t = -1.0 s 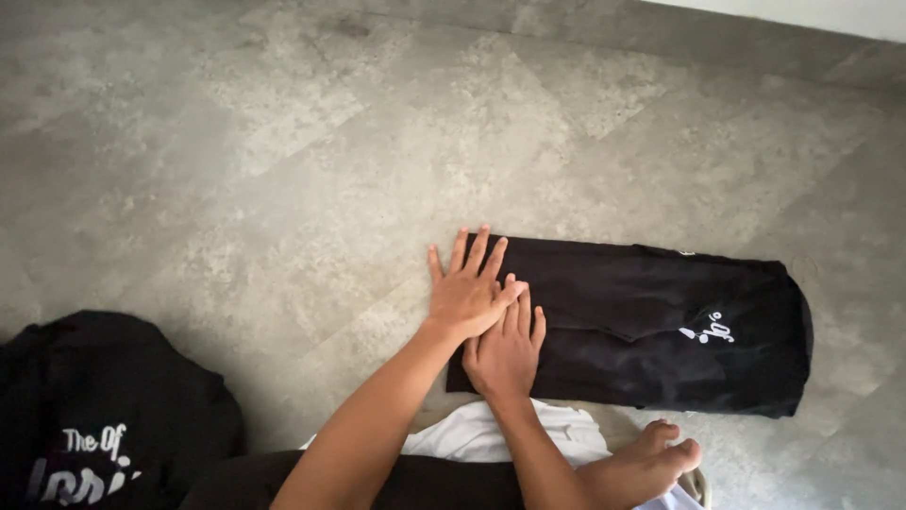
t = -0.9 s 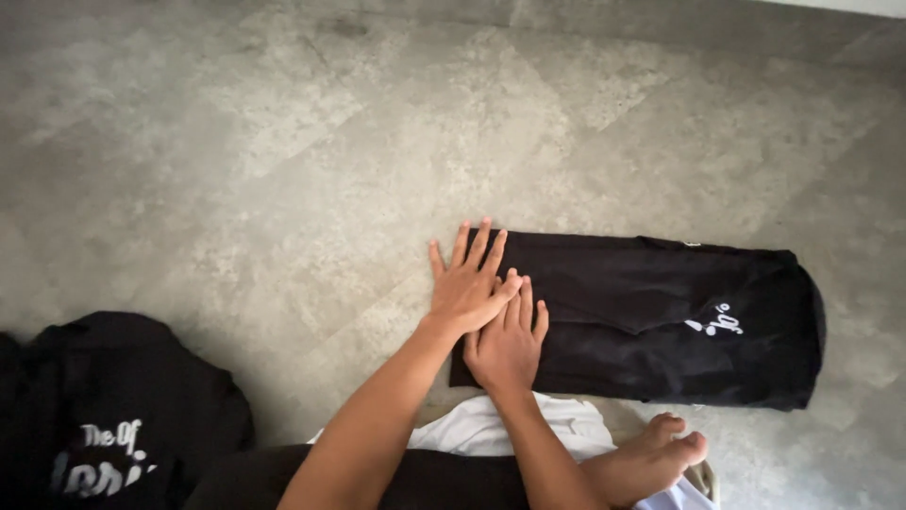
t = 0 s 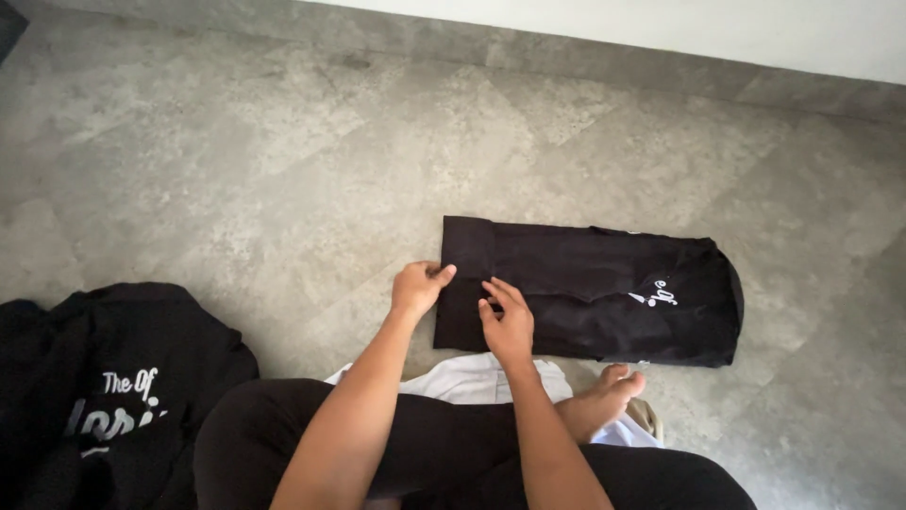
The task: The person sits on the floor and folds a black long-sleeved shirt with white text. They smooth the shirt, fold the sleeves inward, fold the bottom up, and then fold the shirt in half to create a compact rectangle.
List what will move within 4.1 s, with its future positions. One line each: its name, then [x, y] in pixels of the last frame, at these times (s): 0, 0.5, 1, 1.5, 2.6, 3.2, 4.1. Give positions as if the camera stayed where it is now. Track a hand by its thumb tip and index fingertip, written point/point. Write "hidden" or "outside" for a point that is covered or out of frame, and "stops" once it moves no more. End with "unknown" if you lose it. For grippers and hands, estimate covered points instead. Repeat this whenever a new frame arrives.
black shirt with white text: [587, 292] [579, 291] [541, 297] [551, 297] [527, 288] [516, 290] [504, 286]
left hand: [453, 267]/[442, 268] [455, 268]/[436, 262] [432, 266]/[411, 253] [467, 286]/[468, 275] [430, 248]/[455, 261] [431, 254]/[438, 263] [456, 252]/[447, 264]
right hand: [483, 302]/[484, 282] [475, 302]/[480, 280] [443, 300]/[446, 267] [478, 280]/[483, 271] [473, 271]/[481, 265] [514, 279]/[517, 280] [539, 276]/[543, 278]

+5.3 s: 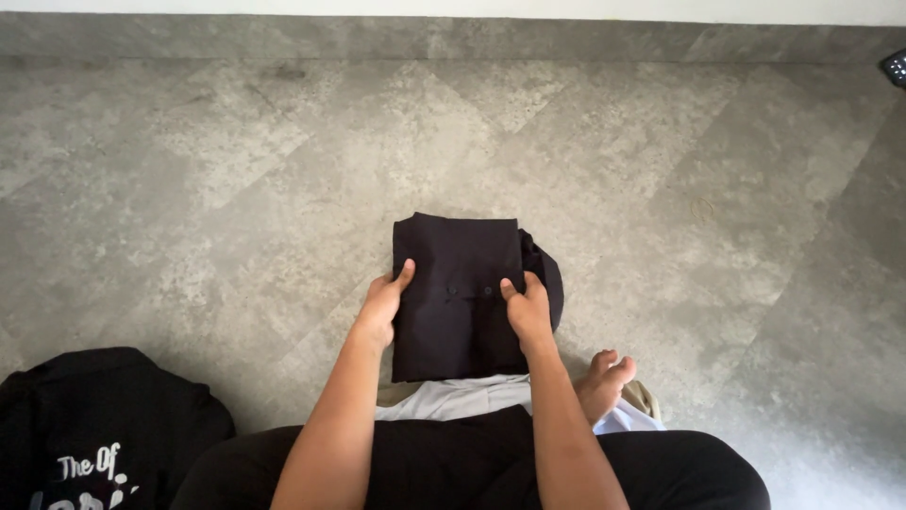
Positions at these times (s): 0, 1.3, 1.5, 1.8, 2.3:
black shirt with white text: [471, 297] [454, 290] stops
left hand: [417, 257]/[415, 274] [468, 295]/[440, 248] [466, 295]/[440, 249] [447, 287]/[430, 256] [498, 290]/[483, 253]
right hand: [503, 278]/[508, 274] [508, 278]/[511, 254] [505, 280]/[512, 252] [480, 302]/[490, 272] [457, 314]/[473, 278]

